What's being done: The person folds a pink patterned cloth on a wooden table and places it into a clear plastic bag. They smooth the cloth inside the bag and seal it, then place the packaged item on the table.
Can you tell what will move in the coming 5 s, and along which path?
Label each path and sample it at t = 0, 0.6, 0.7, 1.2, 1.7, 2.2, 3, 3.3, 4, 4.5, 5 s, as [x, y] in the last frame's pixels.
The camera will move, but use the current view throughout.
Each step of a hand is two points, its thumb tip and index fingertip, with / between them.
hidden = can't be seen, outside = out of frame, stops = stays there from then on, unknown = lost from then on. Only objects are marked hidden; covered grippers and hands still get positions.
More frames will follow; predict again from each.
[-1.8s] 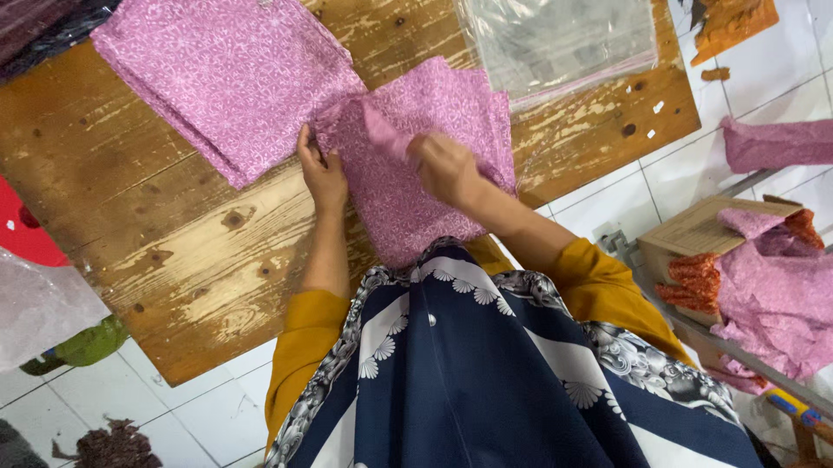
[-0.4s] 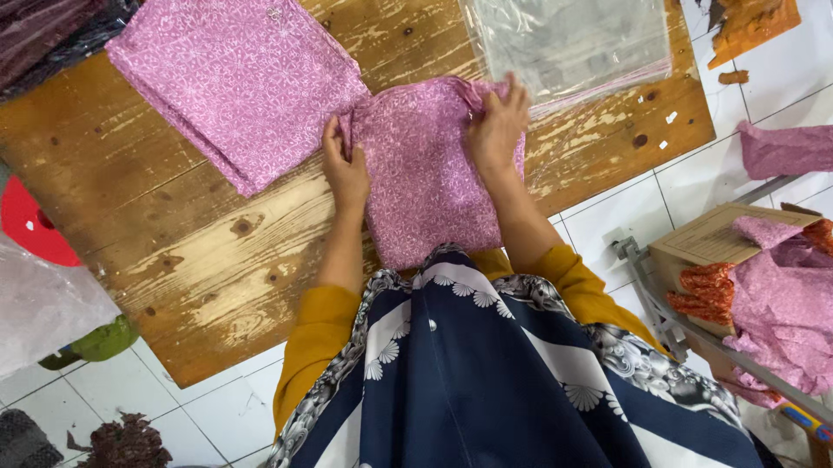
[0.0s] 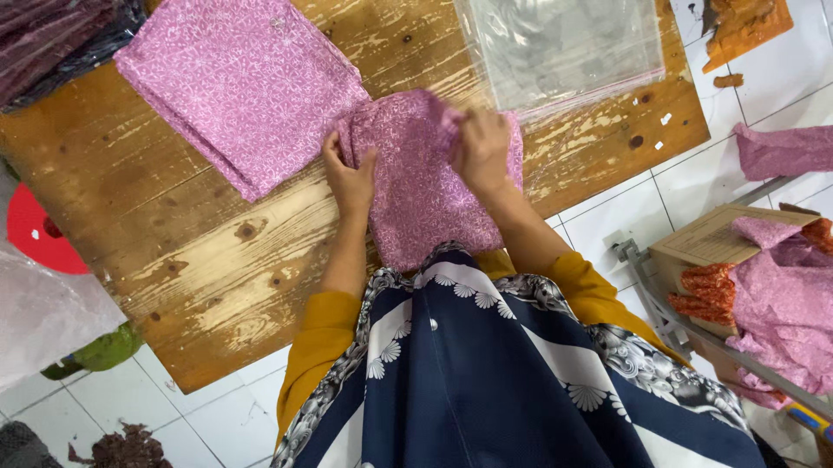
pink patterned cloth: [429, 175] [437, 177] [442, 175] [430, 181] [443, 181] [442, 162] [436, 140] stops
clear plastic bag: [566, 45] [566, 45] [566, 45] [566, 45] [566, 45] [566, 45] [566, 45] [566, 45] [566, 45] [566, 45] outside
left hand: [370, 148]/[335, 128] [374, 134]/[353, 100] [369, 141]/[338, 111] [394, 250]/[366, 219] [389, 163]/[361, 160] [376, 160]/[363, 140] [261, 126]/[241, 107] [238, 142]/[223, 123] [232, 82]/[202, 61] [232, 76]/[201, 51] [391, 114]/[393, 100]
right hand: [459, 124]/[455, 120] [498, 129]/[516, 100] [507, 141]/[535, 112] [507, 184]/[521, 175] [499, 155]/[518, 143] [490, 121]/[489, 95] [406, 46]/[400, 27] outside outside outside outside

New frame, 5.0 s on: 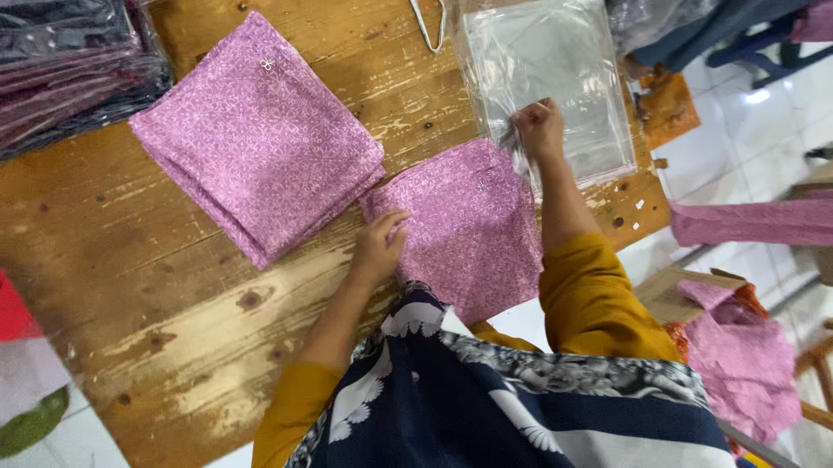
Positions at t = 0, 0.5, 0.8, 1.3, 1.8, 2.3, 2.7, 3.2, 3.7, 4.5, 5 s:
clear plastic bag: [549, 97] [420, 227] [272, 396] outside [159, 399] [134, 406] [175, 402] [158, 398] [76, 465] [182, 369] [185, 367]
left hand: [403, 225]/[405, 211] [382, 232]/[361, 207] [236, 376]/[209, 349] outside/[122, 424] [292, 399]/[263, 379] [240, 381]/[243, 375] [243, 383]/[229, 385] [200, 391]/[201, 394] outside/[117, 441] [259, 394]/[260, 388] [272, 379]/[284, 377]
right hand: [515, 113]/[521, 113] [394, 232]/[387, 235] [333, 298]/[322, 274] [243, 370]/[233, 359] [267, 293]/[252, 273] [258, 310]/[263, 299] [248, 352]/[255, 351] [228, 364]/[228, 361] [171, 458]/[162, 453] [211, 335]/[188, 318] [230, 398]/[226, 395]

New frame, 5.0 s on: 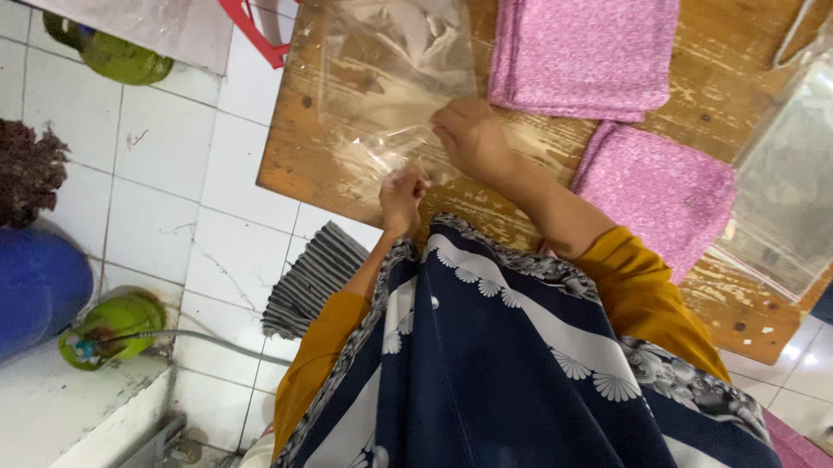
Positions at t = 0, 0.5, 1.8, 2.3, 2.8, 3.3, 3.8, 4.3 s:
pink patterned cloth: [583, 49] [583, 49] outside [587, 31] [570, 27] [568, 22] [582, 20] [593, 45]
clear plastic bag: [397, 88] [377, 89] [345, 76] stops
left hand: [415, 166]/[422, 174] [414, 175]/[419, 176] outside [508, 28]/[507, 15] [478, 0]/outside outside outside [517, 72]/[514, 50]
right hand: [435, 135]/[433, 131] [460, 175]/[450, 151] [547, 63]/[515, 58] outside outside outside outside [600, 23]/outside

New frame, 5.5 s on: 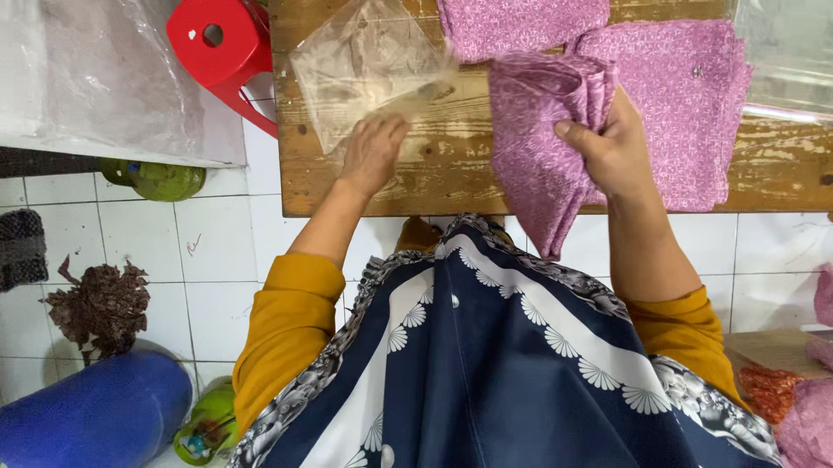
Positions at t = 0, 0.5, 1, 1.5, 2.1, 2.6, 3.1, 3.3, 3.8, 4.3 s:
pink patterned cloth: [547, 137] [518, 110] [452, 120] [463, 161] [456, 160] [439, 114] [446, 119] [447, 124] [445, 124] [426, 146]
clear plastic bag: [368, 72] [363, 79] [365, 86] [375, 69] [400, 51] [401, 38] [426, 34] [431, 33] [418, 55] [388, 64]
left hand: [388, 146]/[405, 128] [386, 158]/[395, 132] [389, 154]/[398, 125] [398, 144]/[409, 109] [438, 120]/[476, 83] [474, 129]/[487, 112] [406, 89]/[408, 81] [414, 89]/[392, 69] [401, 97]/[402, 89] [420, 114]/[407, 98]
right hand: [558, 127]/[564, 89] [533, 105]/[530, 66] [460, 113]/[461, 80] [447, 137]/[448, 116] [421, 104]/[421, 80] [421, 85]/[420, 62] [425, 77]/[425, 54] [429, 83]/[428, 61] [439, 95]/[435, 71] [402, 108]/[394, 84]

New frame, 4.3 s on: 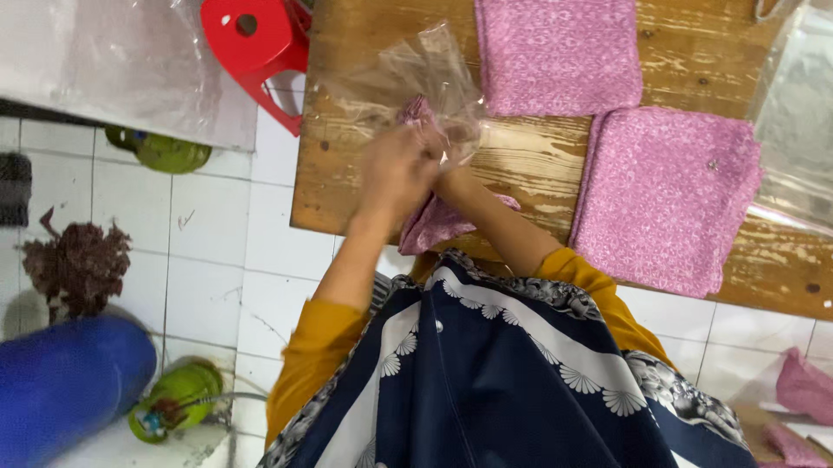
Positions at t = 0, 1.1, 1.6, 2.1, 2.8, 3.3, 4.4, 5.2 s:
pink patterned cloth: [432, 189] [440, 193] [443, 181] [438, 173] [435, 160] [436, 159] [434, 158] [442, 132]
clear plastic bag: [410, 97] [445, 133] [431, 124] [416, 123] [404, 107] [415, 102] [406, 109] [419, 86]
left hand: [433, 163]/[423, 144] [433, 200]/[444, 197] [380, 147]/[379, 145] [345, 127]/[363, 129] [393, 146]/[394, 144] [405, 164]/[407, 161] [405, 176]/[404, 167] [461, 160]/[449, 146]
right hand: [416, 148]/[413, 124] [433, 166]/[417, 137] [428, 169]/[414, 138] [436, 152]/[416, 120] [449, 126]/[434, 90] [429, 121]/[421, 90] [467, 146]/[455, 129] [469, 154]/[464, 136]

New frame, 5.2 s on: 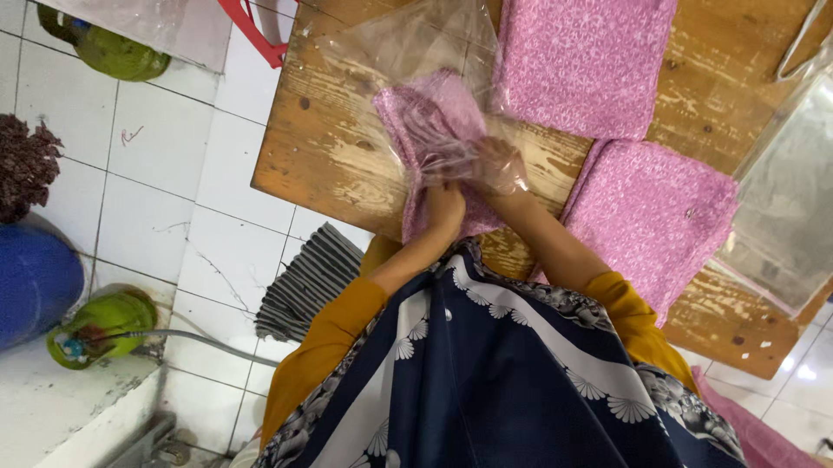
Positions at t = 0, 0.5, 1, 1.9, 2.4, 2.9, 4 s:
pink patterned cloth: [439, 146] [439, 153] [450, 143] [458, 151] [461, 150] [455, 157] [470, 168]
clear plastic bag: [423, 91] [436, 99] [441, 82] [469, 83] [450, 94] [442, 100] [458, 100]
left hand: [453, 178]/[442, 159] [449, 166]/[441, 145] [439, 149]/[446, 121] [524, 120]/[515, 84] [432, 196]/[426, 189] [427, 195]/[429, 183] [418, 191]/[415, 180]
right hand: [463, 177]/[461, 157] [471, 197]/[451, 176] [497, 233]/[475, 218] [543, 166]/[536, 156] [478, 233]/[465, 215] [389, 149]/[393, 109] [527, 155]/[525, 157]

